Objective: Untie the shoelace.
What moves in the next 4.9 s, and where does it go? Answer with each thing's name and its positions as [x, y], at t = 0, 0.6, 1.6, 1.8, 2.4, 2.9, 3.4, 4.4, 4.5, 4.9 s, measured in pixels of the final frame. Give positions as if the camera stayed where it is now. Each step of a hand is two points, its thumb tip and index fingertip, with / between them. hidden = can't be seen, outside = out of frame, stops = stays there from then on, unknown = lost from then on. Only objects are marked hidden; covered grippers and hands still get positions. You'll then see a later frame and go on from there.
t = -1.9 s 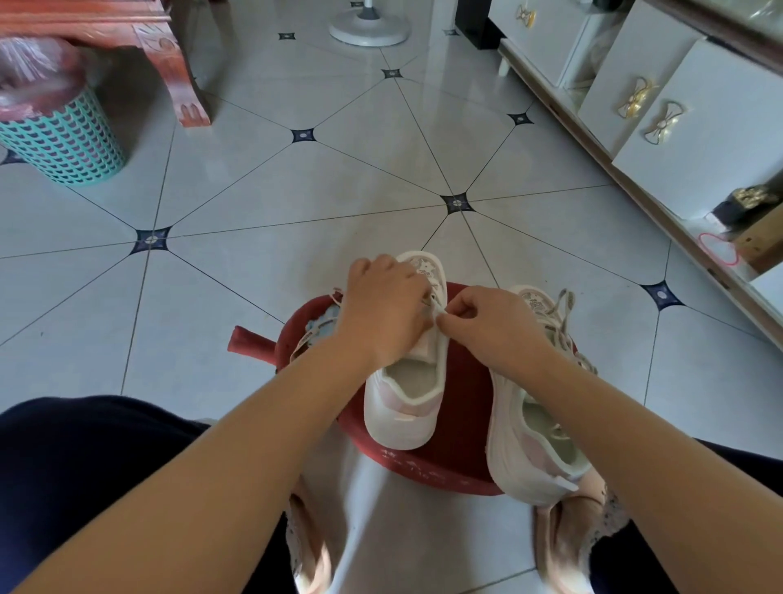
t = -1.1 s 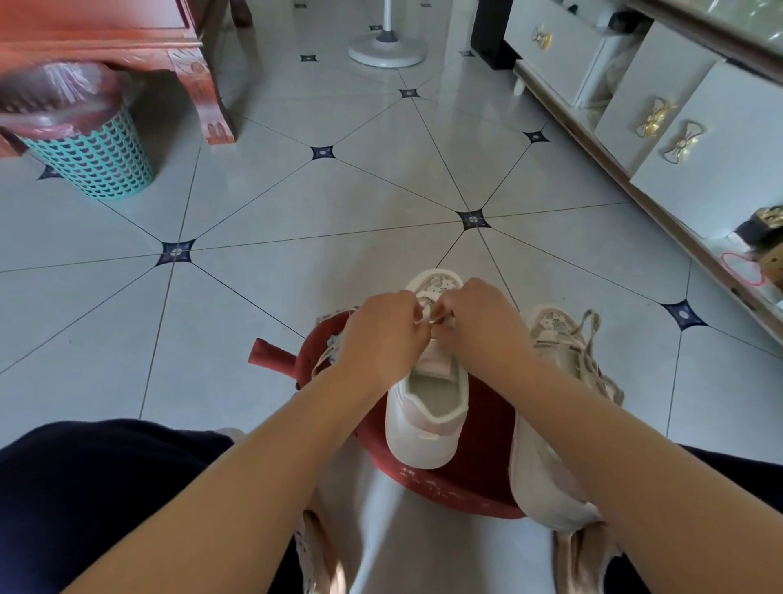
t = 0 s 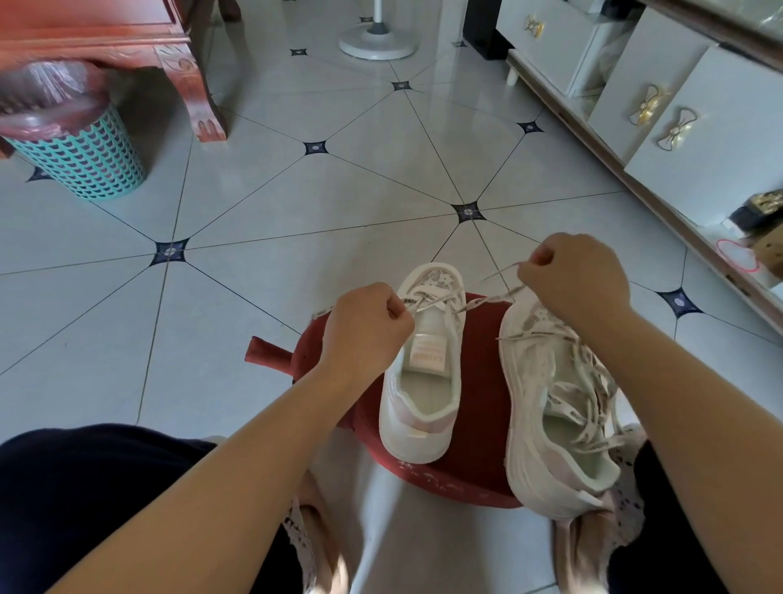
patterned beige shoelace: [462, 305] [459, 303] [462, 309] [450, 301] [399, 296] [443, 308] [378, 294] [424, 298] [435, 305] [386, 293]
left hand: [401, 309]/[402, 313] [402, 309]/[403, 314] [418, 301]/[417, 282] [436, 295]/[439, 274] [360, 280]/[368, 285] [437, 289]/[436, 281] [322, 263]/[336, 263] [404, 276]/[399, 258] [433, 293]/[430, 288] [345, 265]/[356, 269]
right hand: [526, 261]/[526, 264] [523, 249]/[516, 253] [498, 290]/[504, 282] [434, 339]/[457, 330] [457, 338]/[465, 339] [456, 333]/[464, 338] [459, 335]/[467, 341] [452, 330]/[448, 312] stops

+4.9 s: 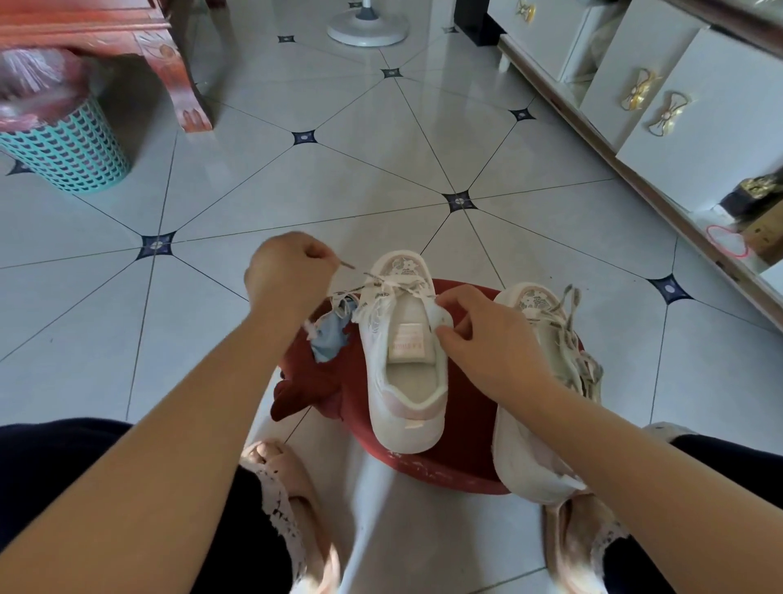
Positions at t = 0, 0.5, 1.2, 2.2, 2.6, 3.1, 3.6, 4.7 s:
patterned beige shoelace: [369, 282] [417, 290] [407, 283] [409, 297] [443, 285] [409, 297] [424, 294] [443, 289]
left hand: [327, 254]/[338, 257] [401, 261]/[407, 265] [386, 301]/[388, 287] [396, 301]/[405, 290] [389, 300]/[400, 290] [398, 301]/[404, 293] [398, 303]/[407, 293] [425, 275]/[426, 270]
right hand: [440, 317]/[434, 294] [446, 317]/[440, 295] [417, 279]/[403, 261] [410, 286]/[412, 279] [481, 253]/[482, 257] [407, 284]/[412, 282] [417, 291]/[416, 284] [449, 308]/[451, 319]

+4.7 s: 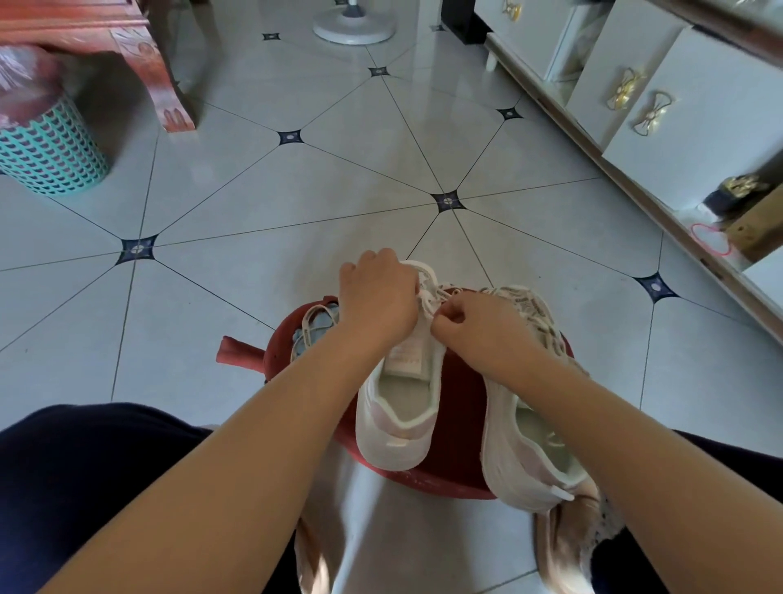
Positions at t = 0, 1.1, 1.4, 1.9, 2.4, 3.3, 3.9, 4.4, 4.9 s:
patterned beige shoelace: [429, 294] [398, 294] [412, 297] [394, 295] [398, 291] [368, 287] [406, 295] [416, 303] [372, 295]
left hand: [410, 280]/[412, 275] [377, 288]/[386, 293] [400, 282]/[401, 283] [370, 278]/[366, 280] [373, 273]/[387, 281] [328, 251]/[336, 253] [396, 271]/[401, 279] [411, 289]/[405, 283] [339, 257]/[340, 263]
right hand: [435, 314]/[437, 325] [415, 312]/[439, 335] [414, 315]/[439, 339] [425, 314]/[446, 339] [425, 312]/[445, 338] [429, 318]/[454, 340] [425, 315]/[447, 340] [421, 315]/[446, 341] [428, 316]/[450, 338]

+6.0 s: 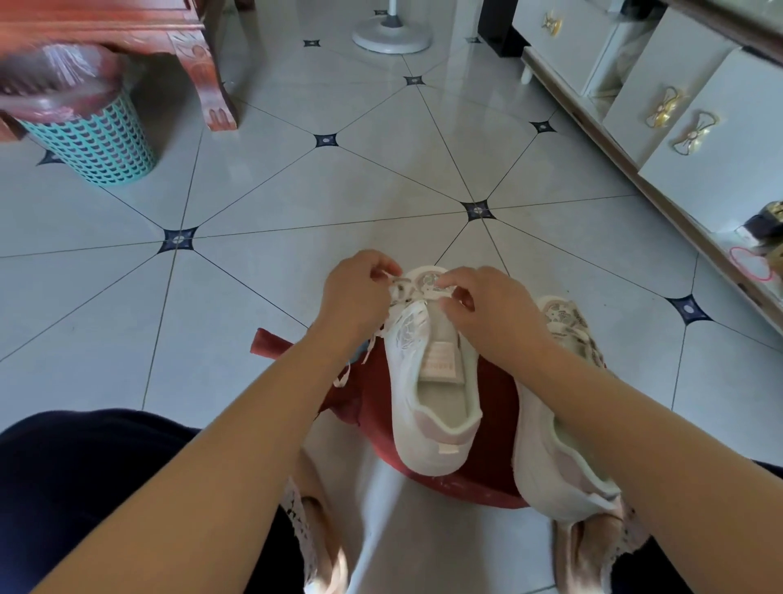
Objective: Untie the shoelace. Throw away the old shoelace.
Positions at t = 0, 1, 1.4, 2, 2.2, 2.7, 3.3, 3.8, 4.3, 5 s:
patterned beige shoelace: [416, 291] [462, 272] [427, 299] [426, 298] [440, 288] [436, 294] [505, 258] [506, 310] [559, 288] [461, 178]
patterned beige shoelace: [577, 334] [577, 334] [577, 334] [577, 334] [577, 334] [577, 334] [577, 334] [597, 389] [597, 364] [477, 246]
left hand: [374, 274]/[400, 268] [404, 318]/[392, 288] [410, 317]/[402, 287] [414, 316]/[407, 287] [412, 316]/[403, 286] [416, 316]/[405, 287] [426, 308]/[415, 278] [496, 296]/[495, 271] [601, 340]/[579, 264] [451, 132]/[474, 135]
right hand: [442, 294]/[435, 277] [523, 223]/[509, 231] [453, 287]/[451, 290] [434, 298]/[436, 286] [479, 259]/[473, 260] [436, 304]/[444, 283] [533, 246]/[541, 253] [568, 352]/[614, 359] [547, 301]/[552, 298] [439, 296]/[446, 300]

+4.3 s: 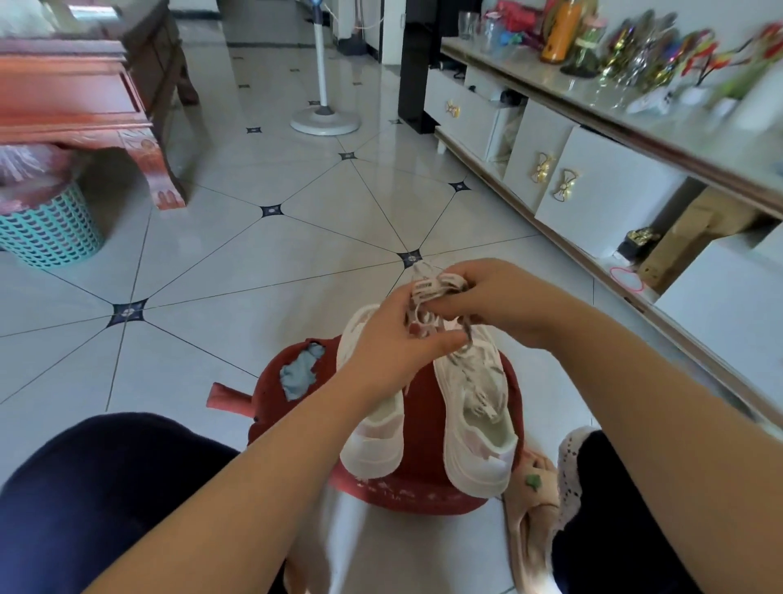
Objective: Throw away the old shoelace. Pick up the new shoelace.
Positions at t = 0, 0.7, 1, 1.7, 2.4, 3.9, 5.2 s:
patterned beige shoelace: [431, 300] [356, 233] [325, 187] outside hidden outside hidden
patterned beige shoelace: [462, 349] [379, 295] [334, 257] [268, 183] [4, 188] outside outside
left hand: [462, 332]/[442, 283] [346, 204]/[359, 205] [320, 163]/[329, 163] outside unknown
right hand: [424, 310]/[426, 307] [351, 317]/[358, 320] [387, 195]/[381, 206] outside unknown

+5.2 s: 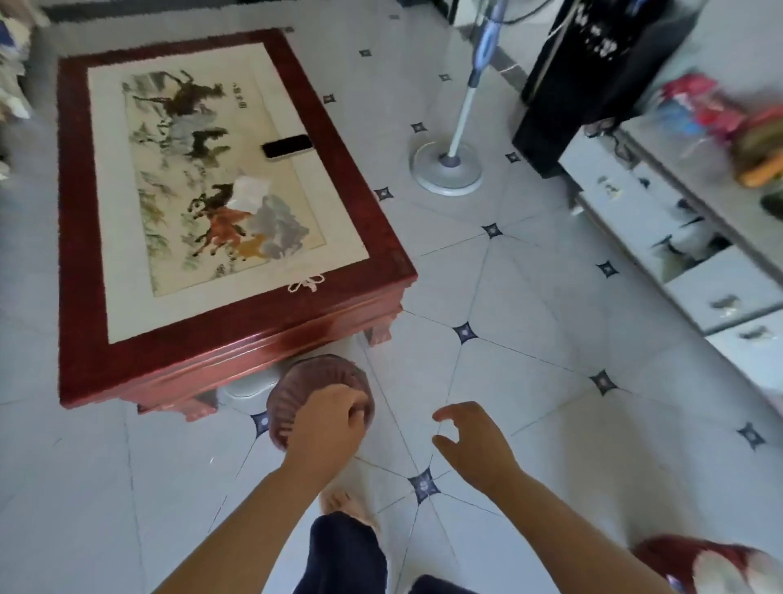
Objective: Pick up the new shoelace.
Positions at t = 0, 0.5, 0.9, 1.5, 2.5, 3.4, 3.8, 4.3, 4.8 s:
left hand: [360, 391]/[369, 384] outside outside outside unknown
right hand: [434, 430]/[430, 411] outside outside outside unknown

